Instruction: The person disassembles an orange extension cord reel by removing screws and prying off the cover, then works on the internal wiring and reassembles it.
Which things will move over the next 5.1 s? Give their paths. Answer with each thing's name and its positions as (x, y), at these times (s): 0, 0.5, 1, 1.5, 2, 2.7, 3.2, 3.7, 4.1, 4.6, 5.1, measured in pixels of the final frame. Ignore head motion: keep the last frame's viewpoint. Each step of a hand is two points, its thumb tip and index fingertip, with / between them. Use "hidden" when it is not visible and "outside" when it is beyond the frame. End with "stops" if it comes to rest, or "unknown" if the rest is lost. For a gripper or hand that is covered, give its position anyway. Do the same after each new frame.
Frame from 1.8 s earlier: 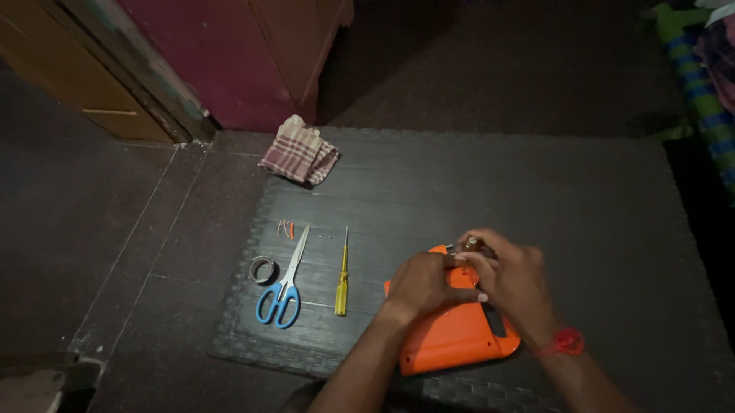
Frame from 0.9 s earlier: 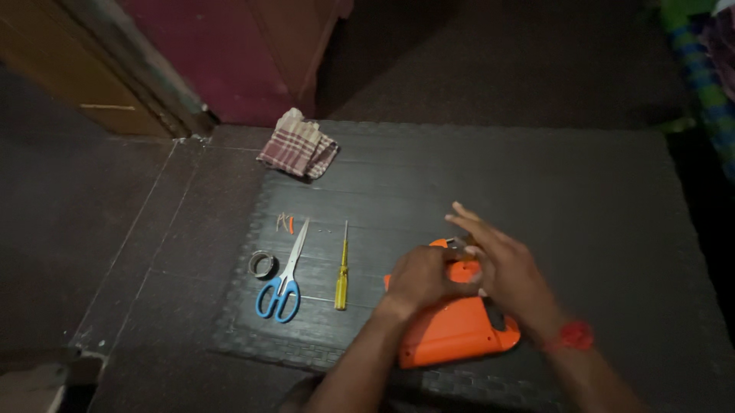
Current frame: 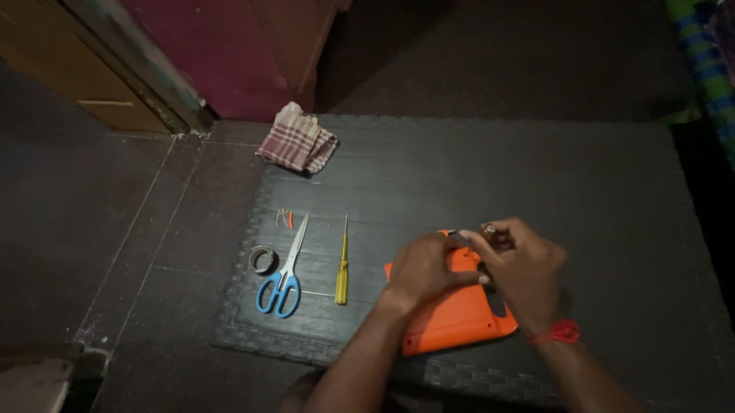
orange plastic cord reel with plug: (454, 304) (439, 282) (431, 281) stops
amber tester screwdriver with metal cap: (488, 233) (504, 235) (515, 235) (505, 239) (486, 249) (487, 242) (487, 241) (486, 239) (491, 237) (480, 239) (492, 239)
left hand: (484, 283)/(461, 248) (463, 249)/(444, 225) (473, 258)/(462, 249) (473, 254)/(462, 245) stops
right hand: (467, 237)/(485, 231) (502, 218)/(511, 218) (519, 220)/(520, 207) (512, 227)/(507, 203) (490, 242)/(476, 203) (484, 247)/(479, 239) (468, 247)/(467, 210) (483, 243)/(476, 228) (467, 241)/(485, 223) (480, 242)/(465, 226) (468, 249)/(483, 217)

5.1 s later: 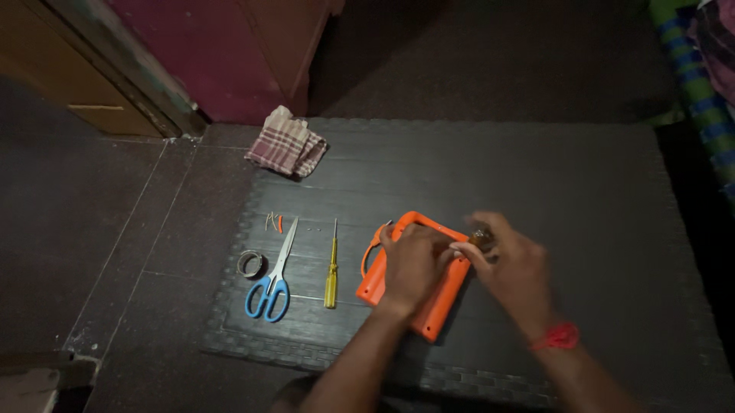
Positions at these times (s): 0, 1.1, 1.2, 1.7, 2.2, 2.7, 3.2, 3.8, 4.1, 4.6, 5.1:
orange plastic cord reel with plug: (417, 278) (415, 276) (415, 277) (416, 280) (416, 279) (416, 278) (415, 277) (415, 279) (415, 278) (429, 282) (445, 283)
amber tester screwdriver with metal cap: (479, 237) (473, 240) (463, 237) (467, 239) (474, 236) (468, 241) (463, 240) (477, 240) (485, 242) (482, 246) (484, 250)
left hand: (459, 249)/(452, 244) (457, 248)/(453, 244) (455, 247)/(452, 243) (459, 248)/(455, 245) (458, 249)/(455, 248) (461, 250)/(455, 248) (460, 250)/(454, 247) (459, 251)/(451, 246) (462, 256)/(457, 250) (442, 239)/(413, 213) (430, 273)/(394, 251)
right hand: (455, 248)/(469, 216) (451, 249)/(463, 225) (455, 246)/(455, 215) (466, 246)/(457, 234) (455, 249)/(463, 211) (485, 246)/(455, 217) (479, 248)/(449, 230) (457, 245)/(480, 242) (464, 240)/(489, 248) (486, 224)/(492, 229) (488, 225)/(488, 231)

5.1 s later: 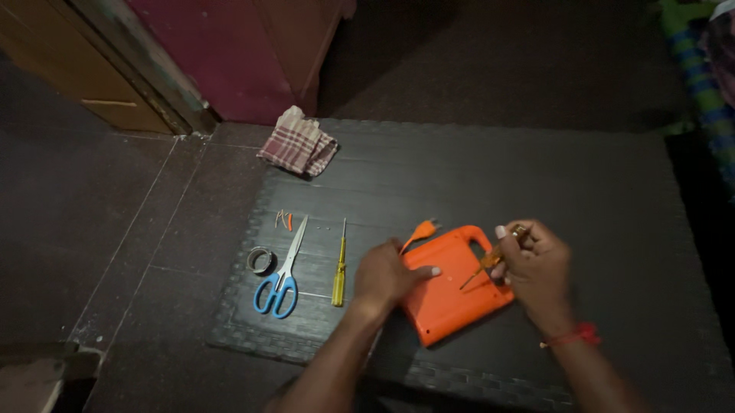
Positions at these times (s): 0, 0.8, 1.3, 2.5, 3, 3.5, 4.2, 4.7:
orange plastic cord reel with plug: (455, 285) (502, 287) (498, 286) (478, 283) stops
amber tester screwdriver with metal cap: (494, 255) (506, 235) (502, 238) (463, 246) (387, 226) (361, 238) (372, 237) (372, 237)
long yellow screwdriver: (340, 271) (340, 271) (340, 271) (340, 271) (340, 271) (351, 265) (366, 257) (468, 250)
left hand: (438, 274)/(404, 252) (476, 266)/(471, 240) (470, 263)/(464, 241) (431, 227)/(435, 247) (380, 222)/(397, 238) (362, 239)/(352, 233) (364, 235)/(371, 248) (412, 229)/(424, 246)
right hand: (500, 231)/(499, 236) (523, 223)/(515, 205) (515, 228)/(510, 210) (466, 252)/(460, 235) (385, 281)/(374, 245) (367, 291)/(361, 251) (378, 284)/(367, 246) (463, 249)/(456, 238)

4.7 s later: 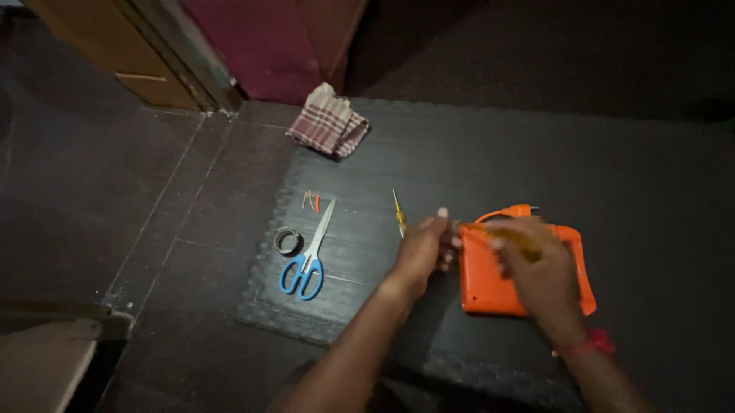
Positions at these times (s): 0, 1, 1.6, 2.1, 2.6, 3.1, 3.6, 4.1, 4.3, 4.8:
orange plastic cord reel with plug: (517, 271) (527, 279) (529, 304) (529, 304) (528, 304) (532, 301) (537, 305) stops
long yellow screwdriver: (509, 239) (548, 226) (510, 230) (501, 228) (506, 222) (505, 232) (506, 225) (506, 231) (507, 230) (502, 237)
left hand: (444, 214)/(455, 232) (497, 248)/(489, 240) (502, 267)/(485, 263) (502, 268)/(486, 263) (500, 267)/(483, 263) (498, 269)/(482, 263) (504, 277)/(476, 261) (502, 276)/(474, 259) (504, 275)/(472, 256) (499, 274)/(474, 268)
right hand: (500, 237)/(493, 225) (536, 220)/(537, 199) (517, 229)/(507, 188) (509, 224)/(495, 194) (499, 218)/(503, 203) (487, 225)/(500, 203) (488, 232)/(504, 217) (509, 228)/(495, 186) (501, 231)/(493, 204) (493, 231)/(489, 191)

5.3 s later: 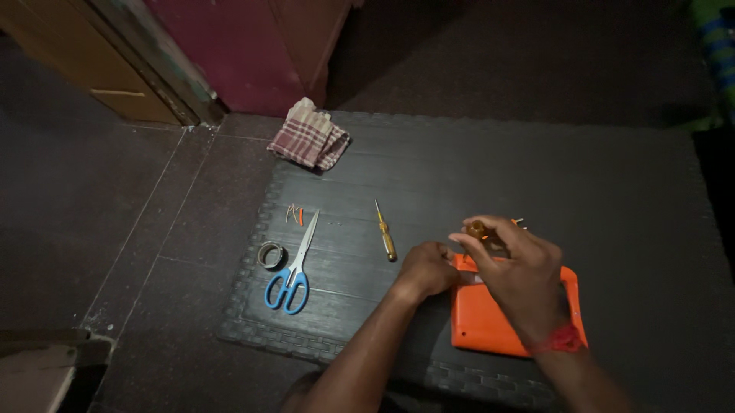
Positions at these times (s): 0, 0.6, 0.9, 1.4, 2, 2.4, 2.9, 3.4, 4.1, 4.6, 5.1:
orange plastic cord reel with plug: (511, 307) (513, 306) (512, 307) (511, 306) (511, 309) (516, 308) (511, 302) (501, 283) (487, 280) (476, 326) (478, 325)
long yellow screwdriver: (475, 233) (474, 235) (475, 231) (478, 235) (478, 240) (480, 241) (553, 231) (518, 251) (492, 264) (533, 223) (530, 224)
left hand: (481, 282)/(451, 274) (480, 279)/(452, 269) (478, 282)/(449, 270) (479, 277)/(452, 264) (474, 282)/(443, 276) (474, 279)/(456, 270) (480, 274)/(457, 254) (470, 271)/(437, 292) (466, 244)/(446, 237) (470, 274)/(466, 258) (484, 271)/(464, 258)
right hand: (457, 240)/(468, 222) (480, 235)/(461, 204) (457, 235)/(478, 222) (487, 234)/(471, 193) (456, 243)/(480, 235) (458, 244)/(473, 211) (557, 217)/(536, 225) (518, 220)/(501, 235) (496, 234)/(477, 252) (534, 215)/(526, 212) (525, 217)/(519, 209)

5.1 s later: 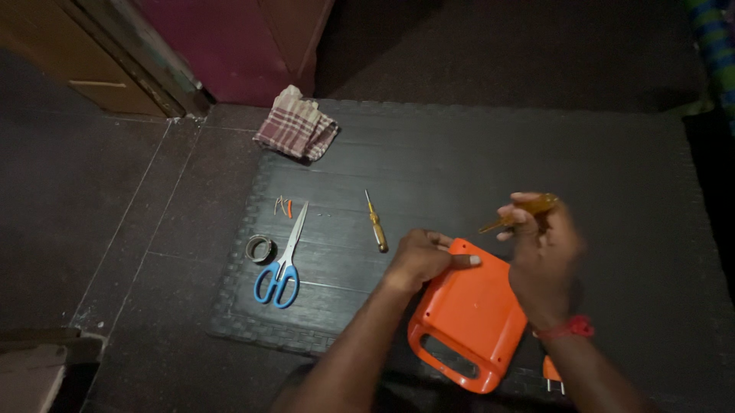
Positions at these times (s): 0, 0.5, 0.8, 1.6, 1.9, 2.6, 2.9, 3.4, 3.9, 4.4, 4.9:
long yellow screwdriver: (523, 212) (492, 222) (475, 224) (482, 213) (473, 231) (474, 227) (475, 225) (477, 221) (486, 229) (482, 227) (486, 221)
right hand: (517, 205)/(511, 198) (483, 226)/(491, 194) (482, 220)/(472, 190) (459, 217)/(479, 193) (481, 225)/(463, 196) (450, 227)/(480, 224) (469, 222)/(466, 189) (460, 226)/(461, 217) (461, 222)/(490, 229) (482, 223)/(474, 193) (478, 218)/(479, 210)

